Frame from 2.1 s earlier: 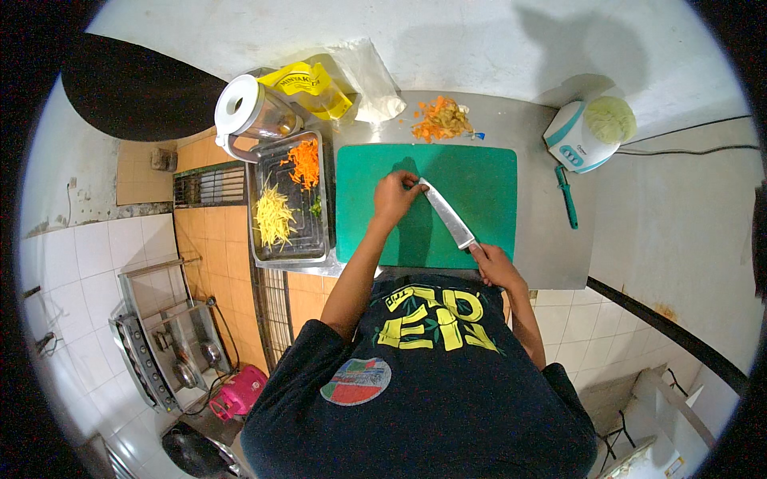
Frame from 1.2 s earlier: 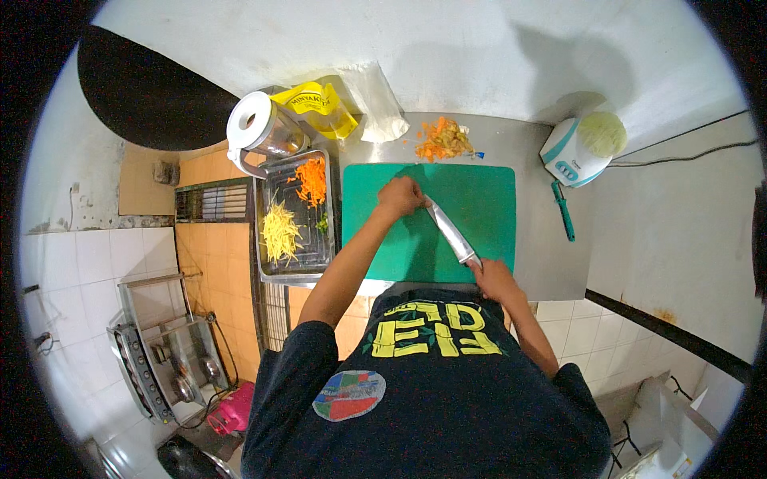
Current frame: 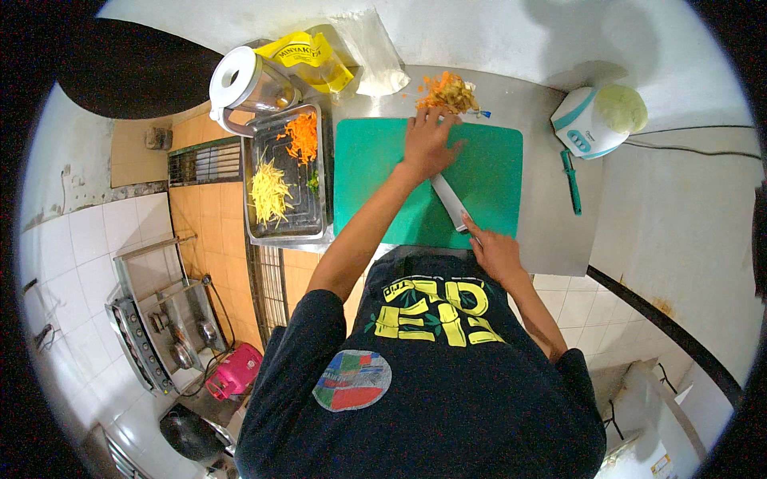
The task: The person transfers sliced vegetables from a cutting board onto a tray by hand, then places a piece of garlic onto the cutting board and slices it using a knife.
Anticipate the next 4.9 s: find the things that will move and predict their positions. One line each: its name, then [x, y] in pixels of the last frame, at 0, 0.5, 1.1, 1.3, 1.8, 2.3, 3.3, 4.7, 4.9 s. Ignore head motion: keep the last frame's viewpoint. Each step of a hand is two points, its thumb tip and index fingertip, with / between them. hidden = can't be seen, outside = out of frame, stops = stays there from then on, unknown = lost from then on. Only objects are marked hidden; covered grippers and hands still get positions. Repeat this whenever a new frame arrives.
large kitchen knife: [455, 210] [455, 209] [457, 211] [456, 209] [484, 211] [482, 212] [489, 207] [482, 208] [480, 204]
garlic clove: hidden hidden hidden hidden hidden [443, 153] hidden [426, 178] [429, 174]
left hand: [458, 148]/[454, 126] [488, 161]/[483, 116] [481, 154]/[472, 110] [462, 124]/[444, 92] [420, 162]/[416, 149] [451, 160]/[449, 151] [453, 94]/[459, 89] [420, 180]/[419, 174] [425, 179]/[423, 171]
right hand: [474, 243]/[466, 215] [473, 244]/[467, 217] [475, 246]/[468, 218] [477, 246]/[470, 220] [502, 240]/[488, 228] [505, 244]/[489, 235] [506, 236]/[493, 229] [500, 242]/[486, 226] [496, 236]/[484, 218]

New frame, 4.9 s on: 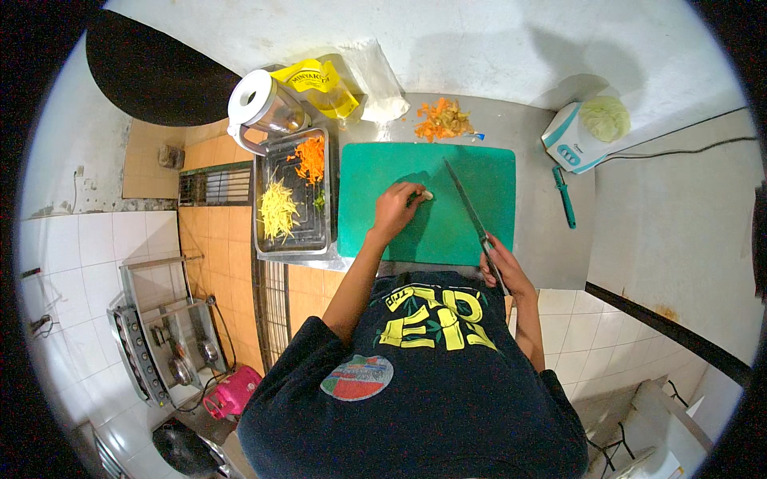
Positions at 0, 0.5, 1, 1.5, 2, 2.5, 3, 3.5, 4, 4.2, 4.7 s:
large kitchen knife: [476, 220] [479, 205] [455, 205] [446, 215] [445, 219] [443, 224] [443, 225] [442, 220] [434, 197] [439, 204] [443, 219]
left hand: [424, 199]/[422, 191] [427, 204]/[421, 193] [427, 201]/[427, 192] [429, 196]/[425, 193] [427, 194]/[424, 195] [426, 196]/[424, 198] [426, 196]/[425, 198] [426, 198]/[426, 199] [426, 197]/[426, 198] [431, 205]/[430, 204] [476, 169]/[474, 142]
right hand: [492, 250]/[481, 235] [479, 235]/[476, 228] [460, 230]/[463, 230] [454, 240]/[462, 235] [450, 249]/[459, 243] [448, 253]/[457, 247] [453, 257]/[458, 245] [450, 251]/[458, 243] [444, 229]/[450, 222] [448, 236]/[456, 230] [451, 240]/[456, 229]

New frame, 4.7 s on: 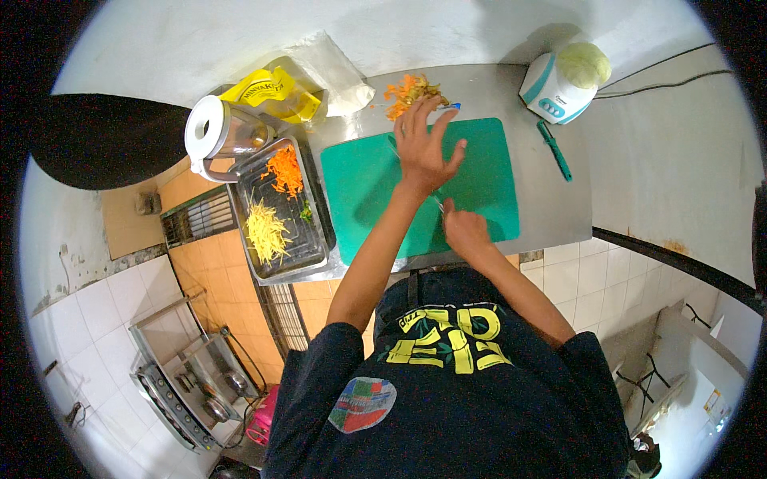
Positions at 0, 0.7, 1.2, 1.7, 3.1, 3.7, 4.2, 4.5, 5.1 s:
large kitchen knife: [435, 199] [429, 186] [428, 180] [444, 199] [447, 211] [465, 240] [483, 224] [474, 218] [464, 214]
left hand: [460, 143]/[452, 116] [415, 168]/[406, 160] [426, 188]/[419, 183] [427, 187]/[421, 182] [422, 185]/[415, 178] [420, 186]/[415, 180] [423, 176]/[423, 172] [427, 191]/[425, 185] [432, 186]/[427, 180]
right hand: [449, 218]/[450, 206] [443, 211]/[450, 202] [441, 209]/[448, 197] [455, 227]/[463, 218] [462, 242]/[464, 232] [482, 272]/[485, 263] [488, 259]/[483, 256] [482, 251]/[478, 245] [473, 241]/[480, 237]

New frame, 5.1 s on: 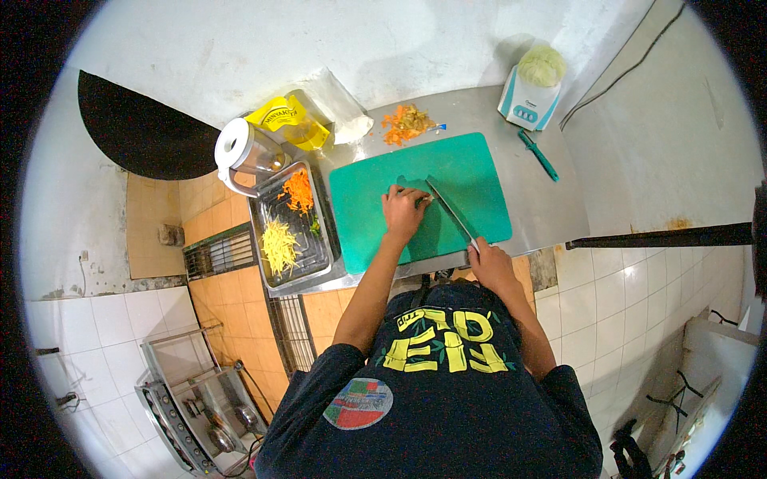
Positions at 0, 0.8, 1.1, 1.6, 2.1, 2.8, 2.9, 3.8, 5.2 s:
right hand: [470, 249]/[479, 246] [473, 260]/[482, 252] [479, 261]/[484, 253] [481, 264]/[481, 248] [483, 267]/[483, 254] [482, 261]/[489, 251] [481, 259]/[488, 250] [478, 257]/[485, 249] [478, 268]/[480, 255]

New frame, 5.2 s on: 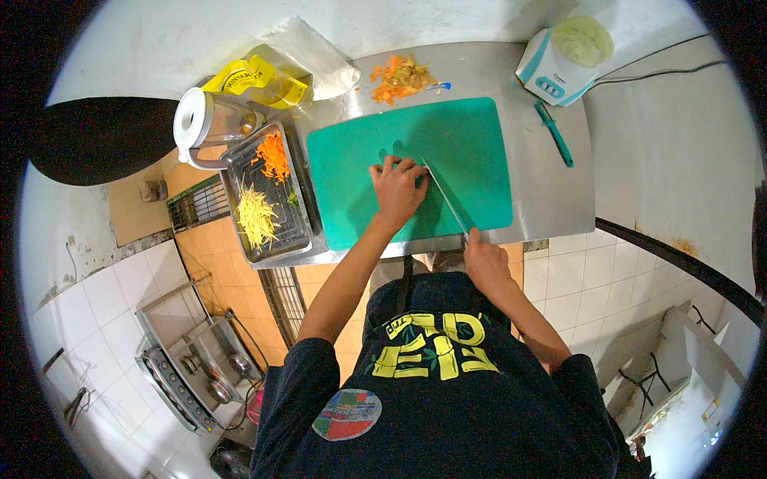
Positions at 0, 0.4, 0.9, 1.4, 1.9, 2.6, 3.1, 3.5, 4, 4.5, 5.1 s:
large kitchen knife: [454, 212] [458, 217] [459, 198] [458, 201] [453, 209] [453, 209] [455, 193] [455, 197] [450, 205] [454, 212] [455, 194]
right hand: [471, 248]/[474, 233] [479, 254]/[483, 243] [463, 232]/[472, 220] [467, 229]/[476, 228] [461, 235]/[471, 233] [461, 235]/[470, 228] [461, 219]/[470, 216] [463, 221]/[472, 219] [458, 234]/[468, 229] [461, 241]/[470, 235] [461, 221]/[471, 215]

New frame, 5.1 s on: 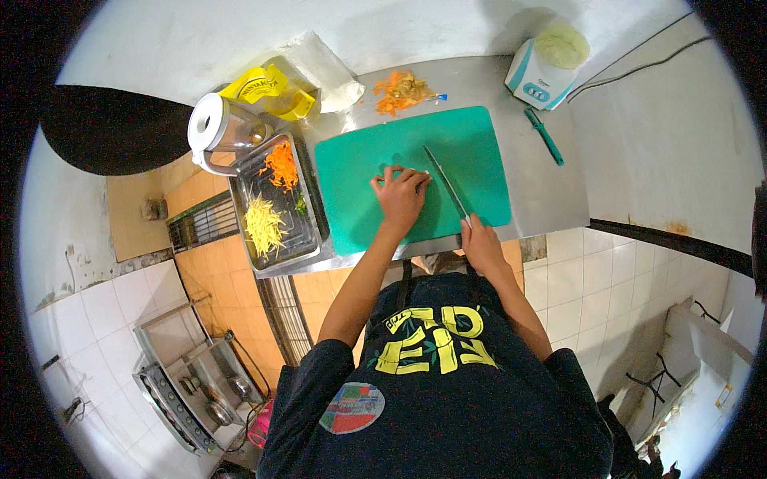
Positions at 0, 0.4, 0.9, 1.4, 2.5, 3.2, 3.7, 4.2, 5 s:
large kitchen knife: [455, 198] [452, 201] [446, 201] [453, 209] [445, 200] [436, 186] [441, 181] [451, 194] [448, 187]
right hand: [462, 222]/[471, 217] [461, 225]/[469, 222] [455, 226]/[464, 224] [460, 234]/[469, 231] [455, 227]/[465, 221] [444, 215]/[455, 213] [448, 210]/[458, 208] [457, 222]/[468, 220] [452, 216]/[462, 209]

